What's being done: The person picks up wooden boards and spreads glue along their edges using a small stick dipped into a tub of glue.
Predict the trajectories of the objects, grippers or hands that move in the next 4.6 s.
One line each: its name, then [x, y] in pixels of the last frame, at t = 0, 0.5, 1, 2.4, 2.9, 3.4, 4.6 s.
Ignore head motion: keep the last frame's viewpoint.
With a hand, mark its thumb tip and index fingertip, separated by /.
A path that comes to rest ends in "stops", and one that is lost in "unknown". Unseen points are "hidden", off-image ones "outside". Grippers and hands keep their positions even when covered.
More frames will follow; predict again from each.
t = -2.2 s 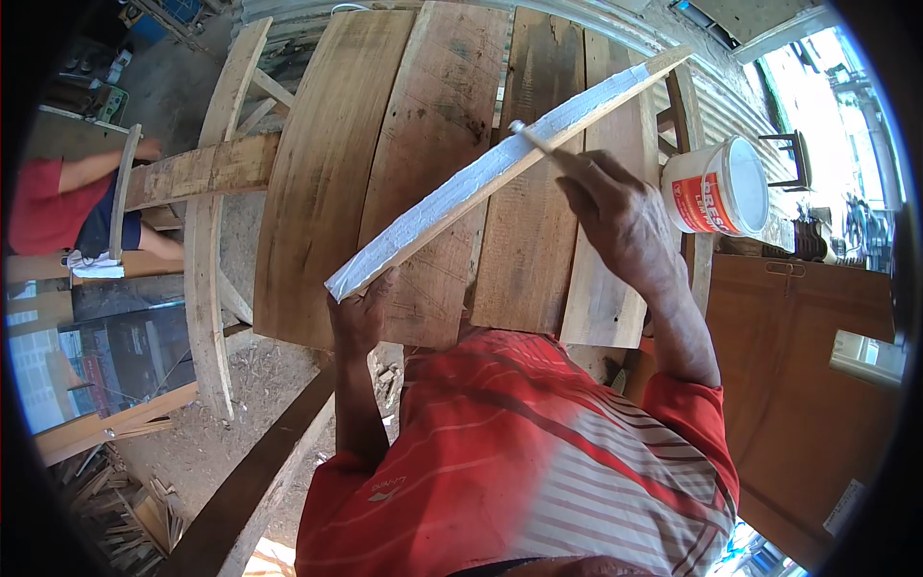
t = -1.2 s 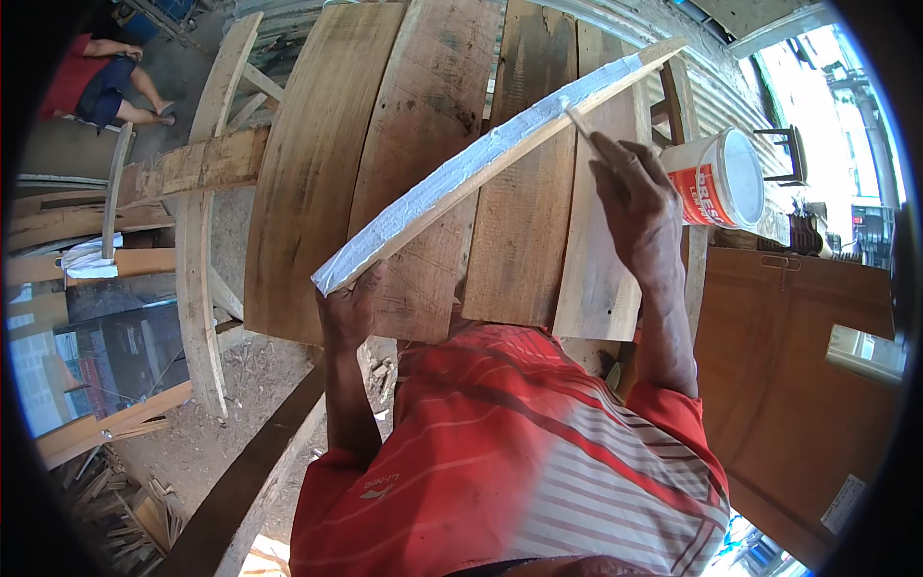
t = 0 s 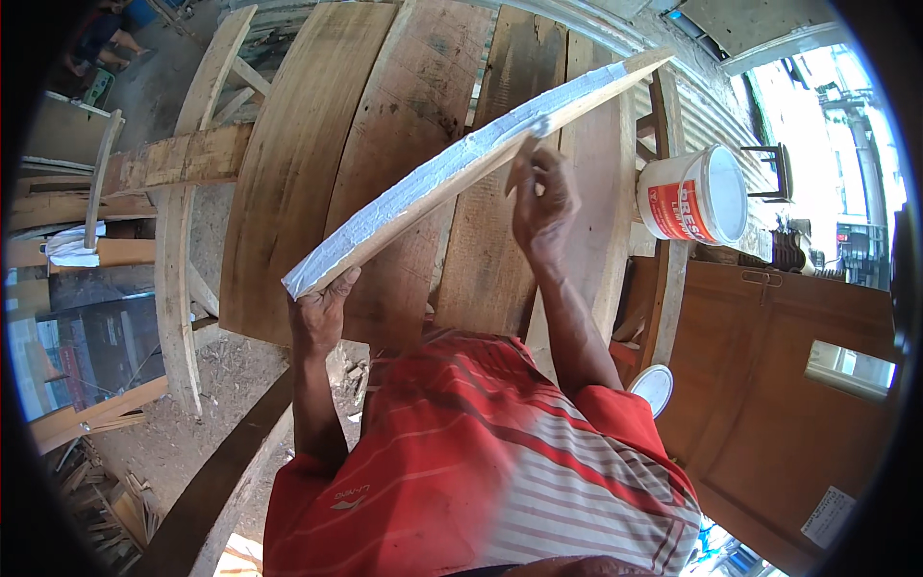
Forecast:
wooden board with glued edge: [459, 169] [463, 164] [470, 187] [492, 217] [436, 182] [432, 173] [431, 187]
small glue stick: [528, 153] [611, 123] [610, 105] [503, 261] [660, 116] [620, 84] [595, 95]
left hand: [352, 270]/[346, 254] [357, 276]/[351, 264] [363, 296]/[358, 275] [385, 313]/[378, 280] [290, 316]/[280, 297] [284, 309]/[275, 293] [284, 312]/[271, 301]
right hand: [519, 161]/[525, 152] [609, 119]/[613, 117] [620, 139]/[621, 118] [538, 261]/[523, 244] [660, 145]/[653, 133] [624, 111]/[628, 89] [621, 131]/[611, 105]

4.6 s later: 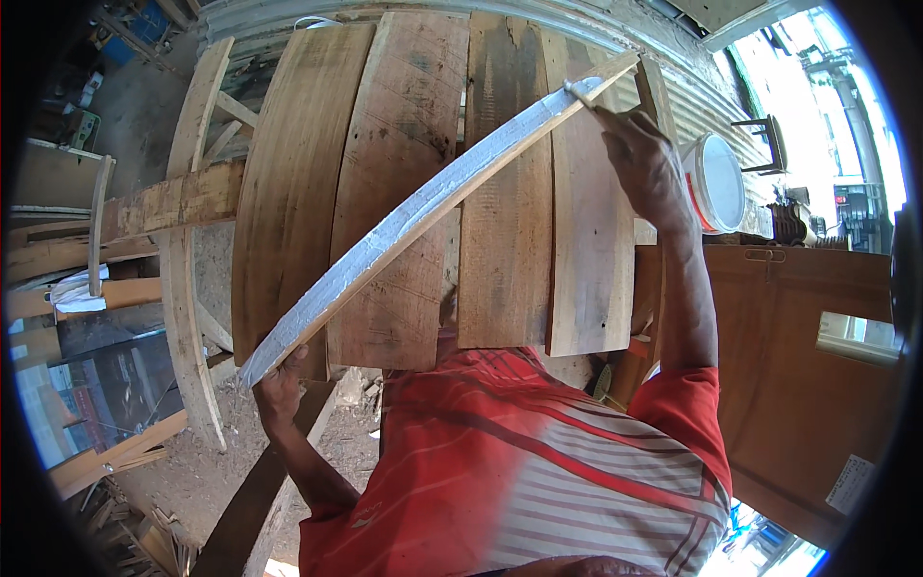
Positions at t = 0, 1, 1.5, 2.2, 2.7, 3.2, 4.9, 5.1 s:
wooden board with glued edge: [430, 206] [428, 206] [428, 209] [407, 216] [418, 177] [427, 168] [435, 180] [430, 186]
small glue stick: [586, 102] [544, 135] [489, 188] [429, 200] hidden hidden [633, 77] [631, 75]
left hand: [297, 345]/[284, 335] [299, 345]/[287, 333] [302, 346]/[289, 332] [300, 344]/[284, 329] [291, 343]/[270, 324] [287, 338]/[260, 319] [289, 345]/[266, 327] [290, 347]/[270, 331]
right hand: [614, 137]/[602, 112] [593, 155]/[575, 126] [553, 200]/[534, 168] [482, 252]/[447, 213] [673, 191]/[671, 166] [695, 174]/[693, 175] [655, 107]/[650, 89] [653, 107]/[642, 87]

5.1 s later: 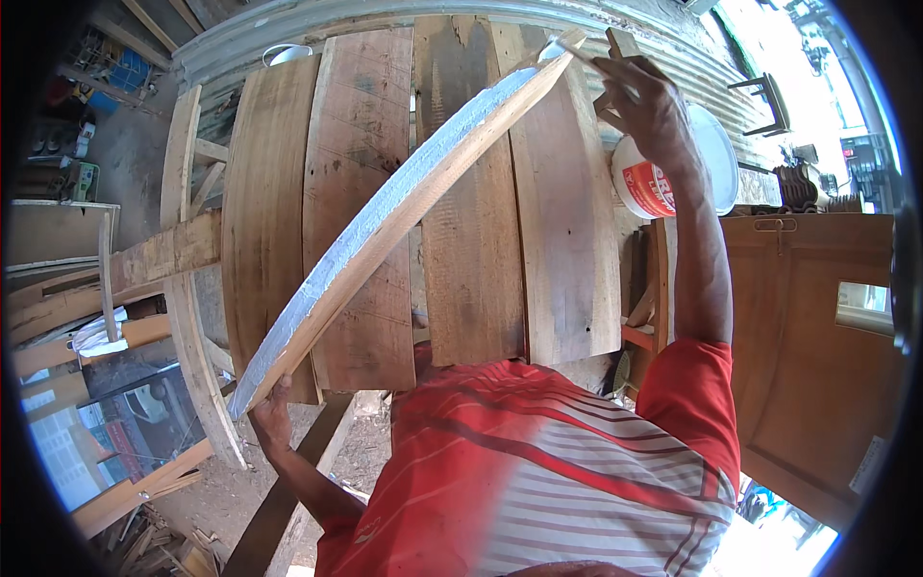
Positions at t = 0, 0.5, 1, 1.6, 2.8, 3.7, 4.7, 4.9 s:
small glue stick: [580, 56] [580, 58] [561, 68] [535, 78] [561, 62] hidden [705, 115] [632, 59]
right hand: [610, 87]/[595, 67] [608, 80]/[599, 66] [598, 96]/[586, 79] [581, 106]/[568, 86] [600, 91]/[586, 70] [686, 161]/[684, 161] [722, 139]/[712, 140] [664, 86]/[650, 77]

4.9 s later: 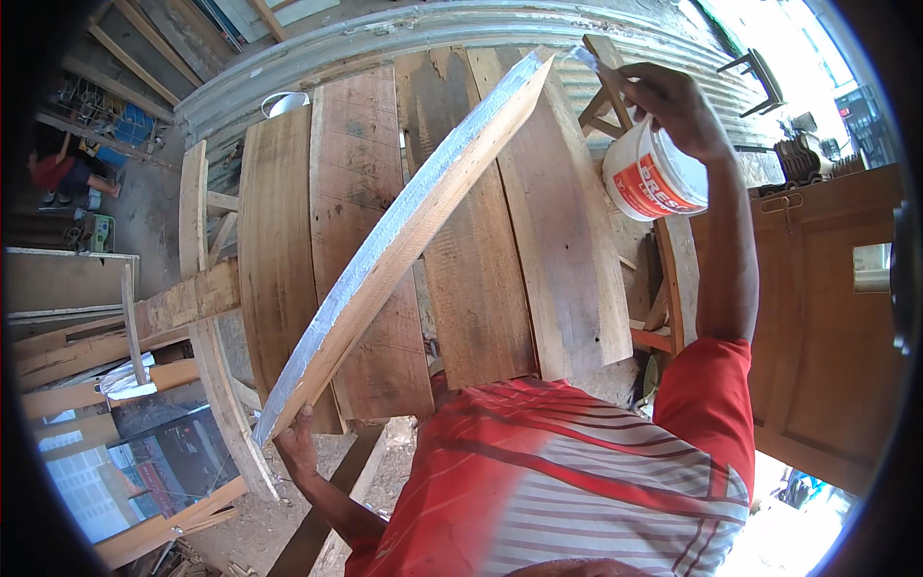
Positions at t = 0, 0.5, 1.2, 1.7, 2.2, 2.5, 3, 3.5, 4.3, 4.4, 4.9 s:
small glue stick: [596, 65] [559, 66] [565, 67] [551, 72] [568, 53] [566, 48] [578, 58] [561, 46] [556, 73] [565, 50] [536, 78]
right hand: [631, 85]/[617, 79] [595, 85]/[581, 68] [598, 82]/[585, 68] [586, 88]/[571, 69] [592, 78]/[574, 55] [592, 75]/[575, 54] [599, 81]/[587, 61] [585, 72]/[574, 55] [588, 95]/[574, 74] [592, 77]/[582, 57] [580, 93]/[563, 75]

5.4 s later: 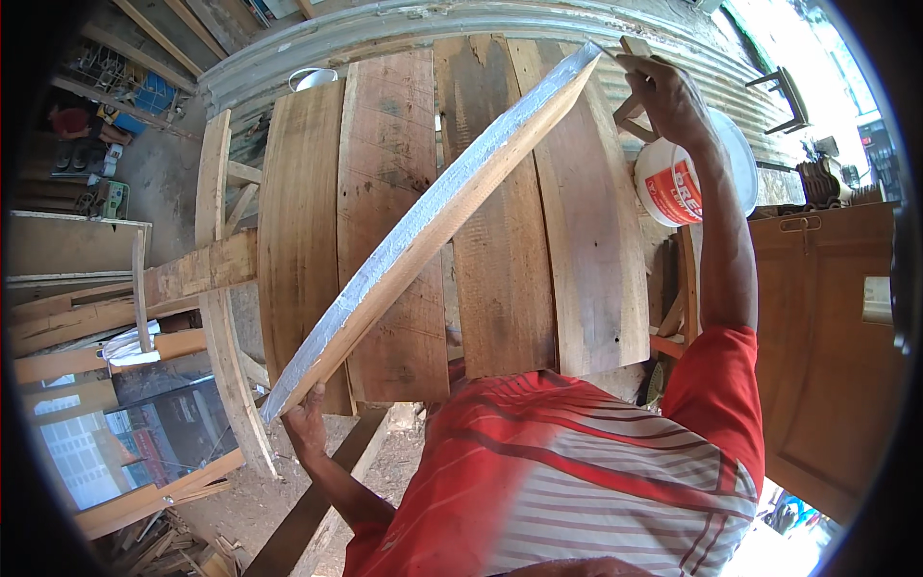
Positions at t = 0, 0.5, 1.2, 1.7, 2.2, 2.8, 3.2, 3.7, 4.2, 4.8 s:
wooden board with glued edge: [433, 215] [433, 221] [430, 223] [448, 265] [450, 255] [442, 243] [440, 236] stops
small glue stick: [607, 55] [593, 69] [526, 110] [568, 106] [543, 124] [561, 157] [530, 162] [615, 59] [548, 114] [524, 128]
right hand: [628, 76]/[617, 59] [617, 97]/[604, 79] [566, 151]/[546, 123] [604, 87]/[599, 87] [596, 136]/[582, 129] [598, 193]/[583, 164] [582, 192]/[556, 160] [641, 89]/[635, 73] [598, 136]/[577, 110] [575, 157]/[555, 133]

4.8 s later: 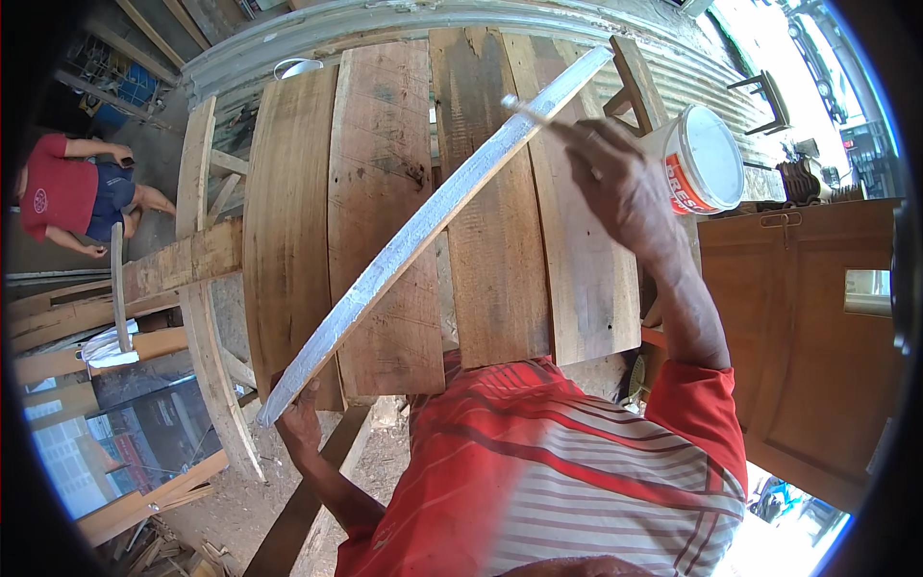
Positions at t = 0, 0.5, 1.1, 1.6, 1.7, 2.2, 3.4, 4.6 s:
small glue stick: [531, 115] [539, 123] [505, 167] [542, 106] [573, 75] [612, 56] stops
right hand: [579, 146]/[561, 122] [582, 155]/[564, 127] [561, 180]/[539, 154] [584, 133]/[554, 105] [606, 104]/[585, 79] [634, 78]/[626, 59] [627, 99]/[622, 75] [633, 92]/[621, 72]

